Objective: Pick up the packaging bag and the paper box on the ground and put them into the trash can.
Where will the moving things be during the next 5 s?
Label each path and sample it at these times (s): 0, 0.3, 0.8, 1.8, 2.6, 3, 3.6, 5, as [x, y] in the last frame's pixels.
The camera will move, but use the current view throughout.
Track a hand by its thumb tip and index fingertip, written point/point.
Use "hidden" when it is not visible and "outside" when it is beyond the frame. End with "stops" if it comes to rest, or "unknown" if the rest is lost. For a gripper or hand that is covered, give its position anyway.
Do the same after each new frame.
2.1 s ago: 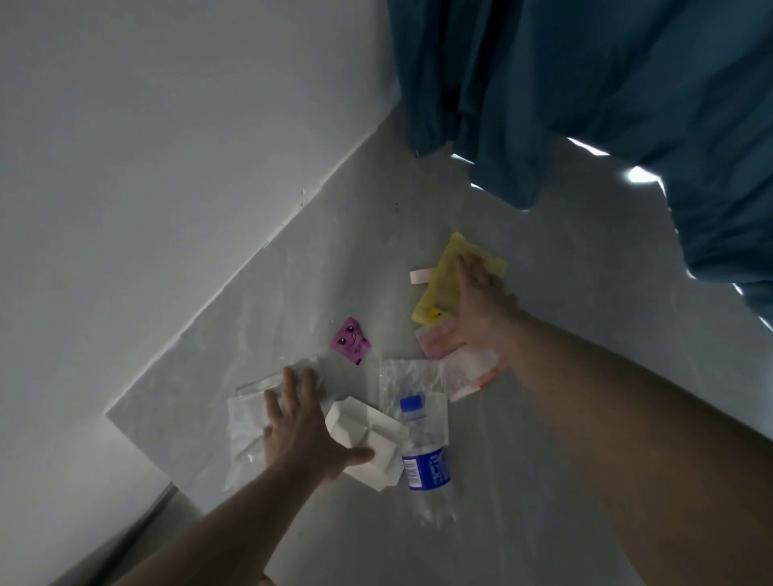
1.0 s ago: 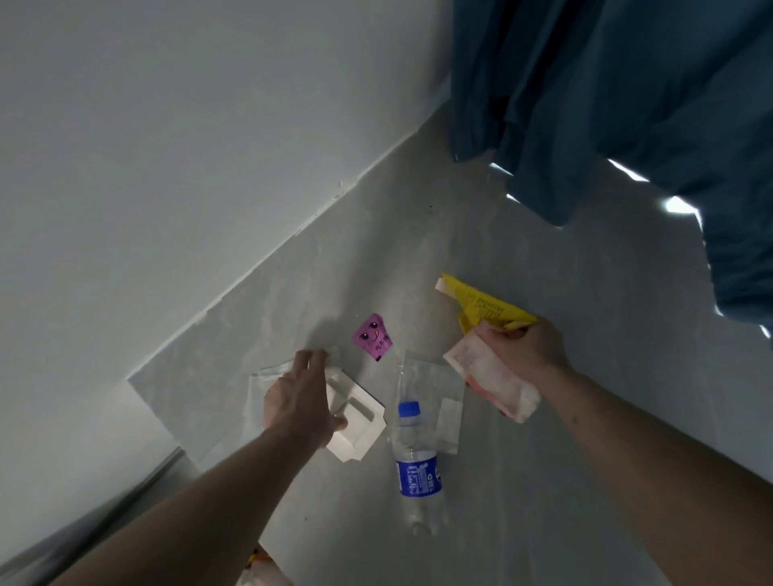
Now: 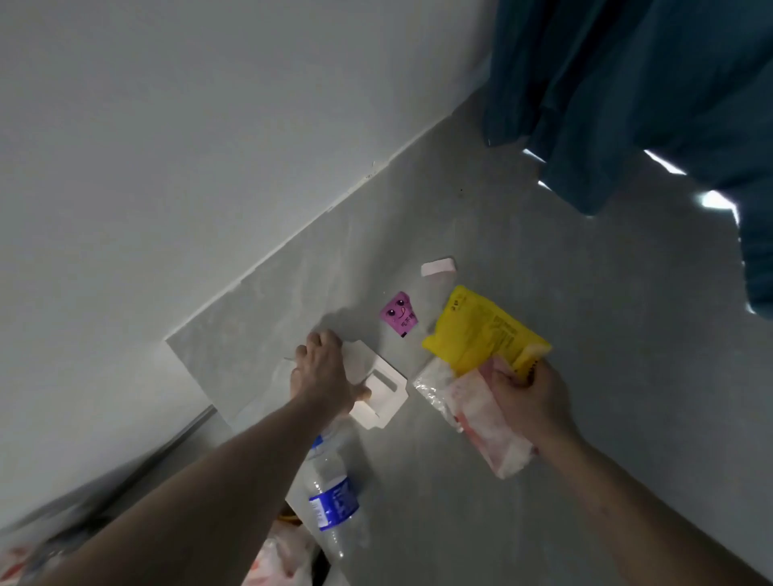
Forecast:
yellow packaging bag: [483, 335] [488, 381] [474, 417] outside [242, 537] [250, 520] [237, 508] [247, 492]
pink and white plastic bag: [489, 419] [468, 478] [436, 522] outside outside outside outside outside
translucent white plastic bag: [287, 377] [281, 391] [273, 466] outside outside hidden hidden hidden
clear plastic wrapper: [436, 389] [419, 429] [392, 468] outside hidden hidden [288, 551] [314, 567]
left hand: [373, 393]/[336, 344] [364, 400]/[322, 349] [317, 398]/[314, 386] outside outside outside/[222, 584] [242, 580]/[262, 541] [183, 542]/[172, 524]
right hand: [489, 365]/[501, 372] [479, 434]/[488, 434] [453, 475]/[462, 466] outside outside/[247, 583] [254, 558]/[251, 554] [221, 583]/[235, 547] outside/[271, 563]

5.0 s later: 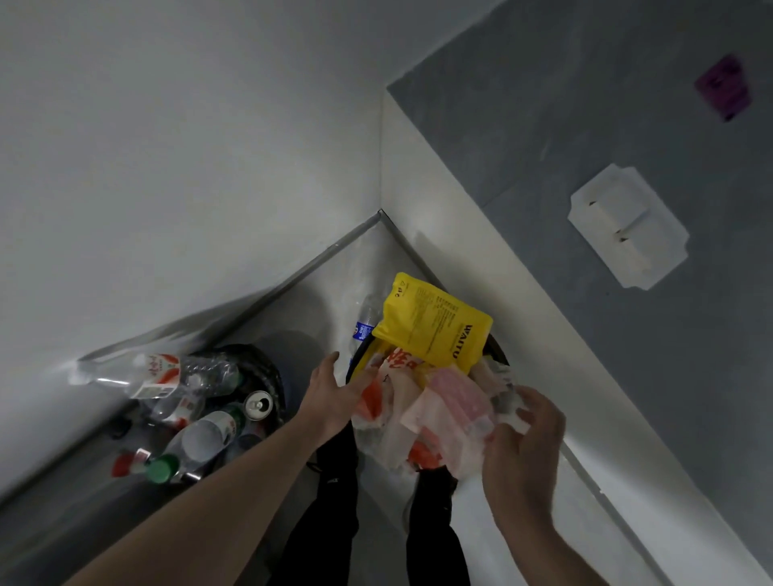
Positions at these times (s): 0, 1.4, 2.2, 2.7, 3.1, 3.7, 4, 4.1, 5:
yellow packaging bag: [434, 323] [443, 352] [460, 366] stops
pink and white plastic bag: [451, 414] [441, 415] [450, 440] hidden hidden hidden hidden hidden [472, 460]
Pepsi bottle with blue label: [364, 329] [359, 330] [278, 426] [243, 401] [233, 388] [241, 389] [237, 390] [230, 394] hidden
left hand: [375, 361]/[337, 350] [375, 371]/[368, 367] [274, 541]/[284, 481] [186, 468]/[188, 426] [178, 426]/[189, 378] [185, 431]/[188, 374] [181, 434]/[185, 372] [175, 439]/[177, 375] unknown
right hand: [504, 428]/[515, 385] [428, 405]/[431, 373] [443, 471]/[451, 423] [377, 466]/[381, 430] [376, 433]/[381, 405] [374, 428]/[373, 403] [366, 438]/[371, 408] [363, 450]/[372, 418] unknown

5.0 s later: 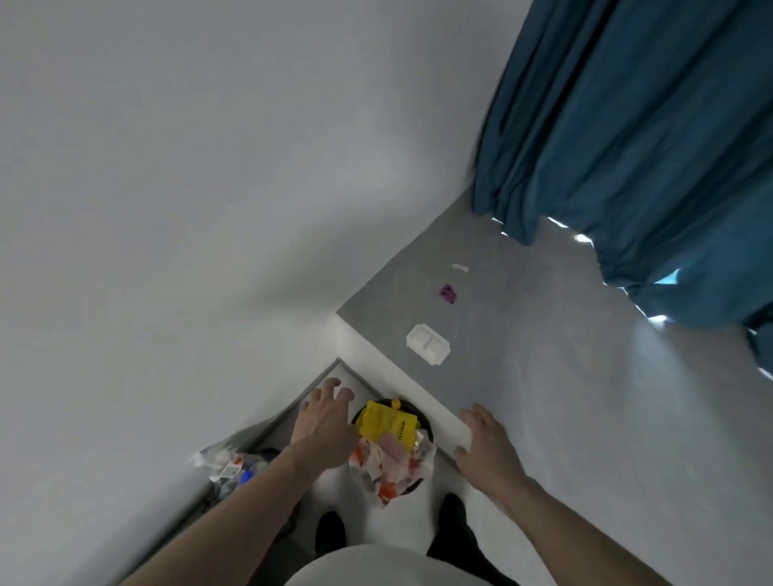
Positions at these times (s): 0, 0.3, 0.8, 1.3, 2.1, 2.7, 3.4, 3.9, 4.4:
white paper box: [428, 344] [428, 344] [428, 344] [433, 342] [434, 343] [437, 349] [391, 467] [387, 430] [384, 428]
purple cartoon packet: [448, 294] [448, 294] [448, 294] [447, 292] [461, 279] [461, 348] [429, 448] [413, 434] [404, 444]
small pale pink paper strip: [460, 267] [460, 267] [460, 267] [460, 267] [453, 276] [452, 341] [417, 442] [402, 435] [400, 419]
left hand: [354, 423]/[353, 391] [423, 375]/[417, 349] [446, 356]/[437, 331] [443, 352]/[413, 322] [443, 354]/[415, 324] [444, 363]/[424, 331] [389, 466]/[371, 448] [385, 436]/[370, 412] [367, 436]/[354, 428]
right hand: [457, 444]/[463, 407] [508, 401]/[505, 371] [508, 334]/[502, 312] [450, 296]/[453, 287] [454, 279]/[461, 283] [453, 347]/[447, 349] [420, 451]/[419, 459] [407, 438]/[412, 432] [421, 436]/[426, 427]

